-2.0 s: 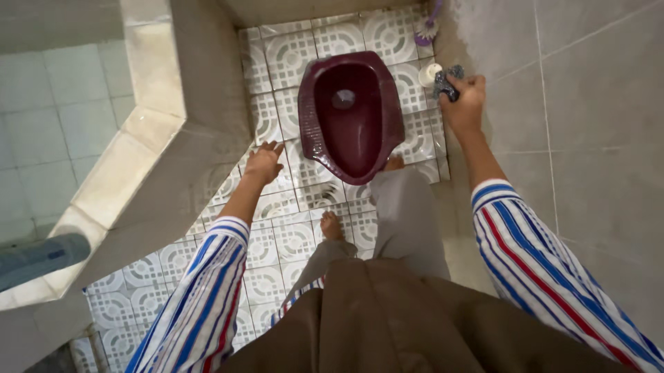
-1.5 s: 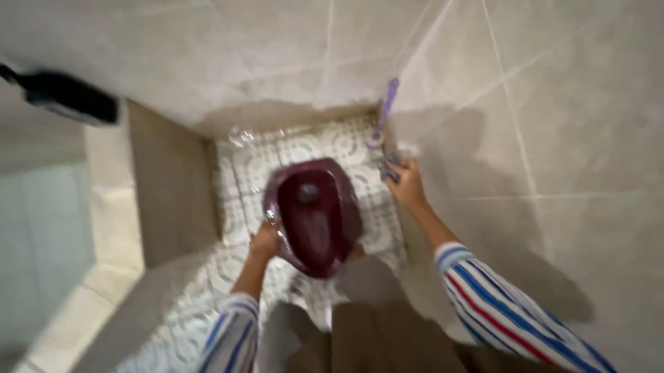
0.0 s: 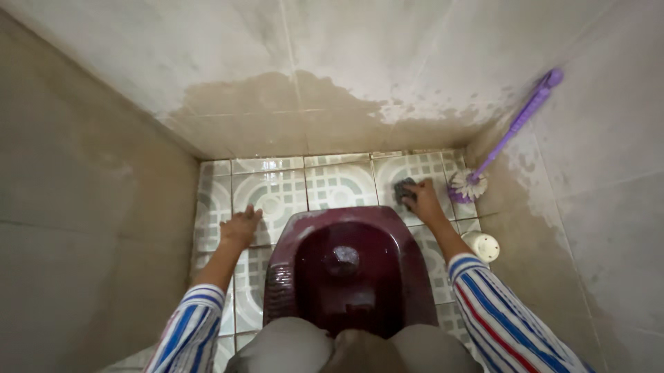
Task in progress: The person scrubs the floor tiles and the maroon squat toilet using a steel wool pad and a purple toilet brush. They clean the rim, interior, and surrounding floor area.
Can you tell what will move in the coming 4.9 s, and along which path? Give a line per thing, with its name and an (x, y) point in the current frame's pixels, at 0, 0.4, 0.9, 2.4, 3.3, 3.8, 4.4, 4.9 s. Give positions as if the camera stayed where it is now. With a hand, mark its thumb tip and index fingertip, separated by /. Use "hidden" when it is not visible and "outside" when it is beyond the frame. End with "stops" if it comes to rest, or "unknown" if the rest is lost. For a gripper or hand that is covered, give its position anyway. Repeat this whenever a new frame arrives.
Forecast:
dark steel wool pad: (405, 192) (350, 191) (408, 183) (420, 160) (437, 191) (425, 181) (402, 182) (407, 187)
right hand: (405, 201)/(405, 185) (355, 203)/(353, 189) (416, 197)/(416, 183) (418, 171)/(424, 166) (440, 208)/(444, 193) (432, 196)/(432, 183) (413, 190)/(410, 178) unknown

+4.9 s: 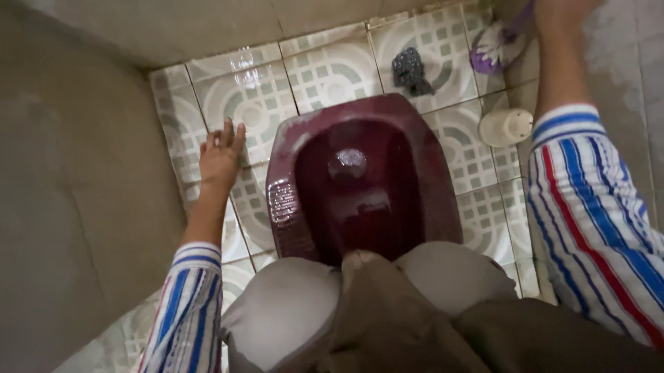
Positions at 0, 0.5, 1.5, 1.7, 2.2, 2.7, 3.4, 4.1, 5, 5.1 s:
dark steel wool pad: (411, 72) (411, 72) hidden hidden hidden (408, 65) (487, 49) (430, 16) (441, 64) (431, 47)
purple toilet brush: hidden hidden (358, 28) outside outside outside outside outside outside (349, 1)
left hand: (233, 154)/(243, 126) (280, 88)/(275, 70) (288, 123)/(276, 104) (281, 121)/(273, 102) (312, 40)/(295, 14) outside (329, 1)/outside (340, 3)/outside stops

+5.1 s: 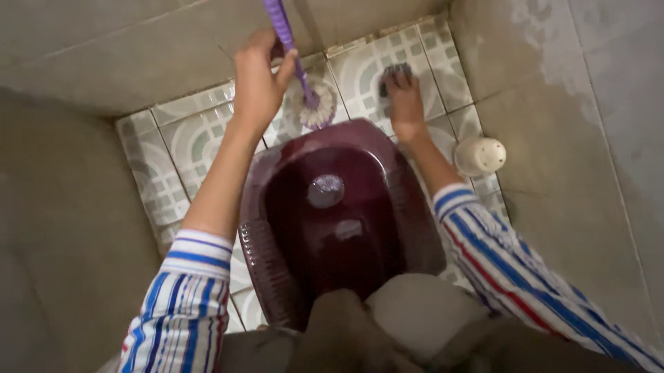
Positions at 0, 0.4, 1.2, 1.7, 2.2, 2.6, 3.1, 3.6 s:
dark steel wool pad: (395, 79) (439, 29) (396, 27) (385, 48) (373, 41) (372, 33) (363, 25) outside
purple toilet brush: (292, 54) (282, 59) (282, 59) (283, 56) (288, 51) (288, 54) (309, 56) (286, 56)
left hand: (293, 49)/(284, 39) (281, 60)/(273, 50) (284, 66)/(276, 55) (287, 65)/(279, 55) (297, 73)/(289, 59) (297, 76)/(289, 62) (305, 80)/(302, 60) (294, 76)/(288, 63)
right hand: (399, 94)/(389, 71) (433, 37)/(436, 24) (398, 52)/(389, 27) (391, 64)/(390, 57) (368, 62)/(381, 45) (381, 28)/(399, 22) (373, 20)/(387, 18) outside

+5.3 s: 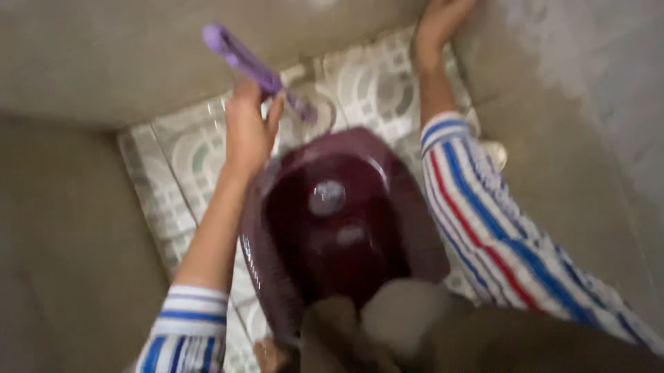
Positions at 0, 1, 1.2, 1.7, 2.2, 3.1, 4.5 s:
dark steel wool pad: hidden (460, 53) (475, 27) (474, 50) (471, 51) (452, 61) hidden
purple toilet brush: (267, 80) (282, 86) (285, 85) (285, 84) (296, 94) (291, 81) (302, 64)
left hand: (283, 99)/(278, 87) (293, 102)/(285, 93) (296, 104)/(289, 95) (293, 106)/(287, 96) (299, 109)/(293, 98) (301, 96)/(294, 85) (308, 92)/(302, 81)

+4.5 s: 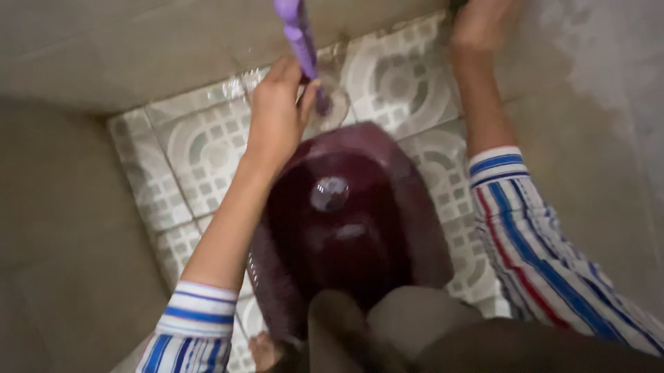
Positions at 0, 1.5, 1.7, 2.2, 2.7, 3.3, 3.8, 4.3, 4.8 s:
dark steel wool pad: hidden (460, 90) (484, 101) (466, 105) (477, 79) (497, 59) (530, 98) (534, 194) (504, 83)
purple toilet brush: (308, 60) (311, 104) (312, 105) (300, 98) (296, 94) (287, 97) (284, 88) (283, 88) (284, 82)
left hand: (314, 91)/(307, 78) (312, 115)/(308, 95) (312, 110)/(307, 95) (299, 117)/(295, 102) (297, 115)/(288, 101) (290, 117)/(282, 102) (292, 114)/(285, 102) stops
right hand: (493, 12)/(499, 1) (434, 82)/(435, 70) (460, 54)/(462, 39) (455, 124)/(458, 106) (459, 97)/(464, 81) (473, 88)/(479, 73) (500, 127)/(508, 119) (516, 205)/(522, 179) (516, 29)/outside

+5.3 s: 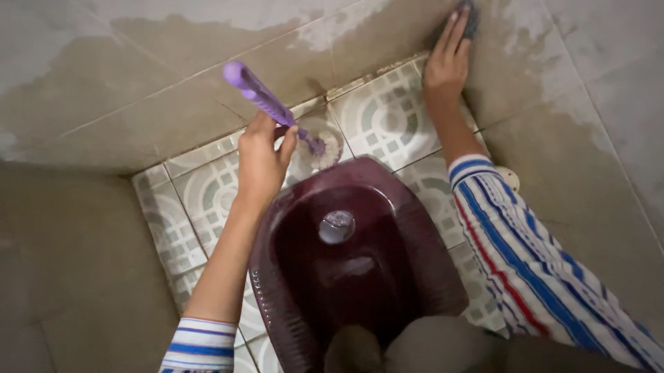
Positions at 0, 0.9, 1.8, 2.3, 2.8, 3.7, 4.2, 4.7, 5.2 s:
dark steel wool pad: (466, 19) (342, 78) (393, 53) (319, 94) (286, 103) (220, 118) (269, 72) (204, 88) (182, 150)
purple toilet brush: (280, 114) (267, 133) (141, 215) (145, 210) (146, 209) (108, 246) (108, 270) (102, 285) (87, 288)
left hand: (295, 126)/(287, 114) (277, 139)/(271, 131) (165, 215)/(154, 203) (170, 214)/(160, 205) (172, 215)/(161, 204) (139, 246)/(128, 242) (128, 271)/(116, 264) (123, 284)/(110, 277) (113, 293)/(100, 287)
right hand: (445, 52)/(454, 21) (400, 17)/(421, 10) (384, 49)/(411, 38) (322, 89)/(340, 78) (288, 107)/(310, 97) (240, 118)/(251, 108) (265, 81)/(284, 66) (228, 113)/(198, 106) (197, 165)/(181, 164)

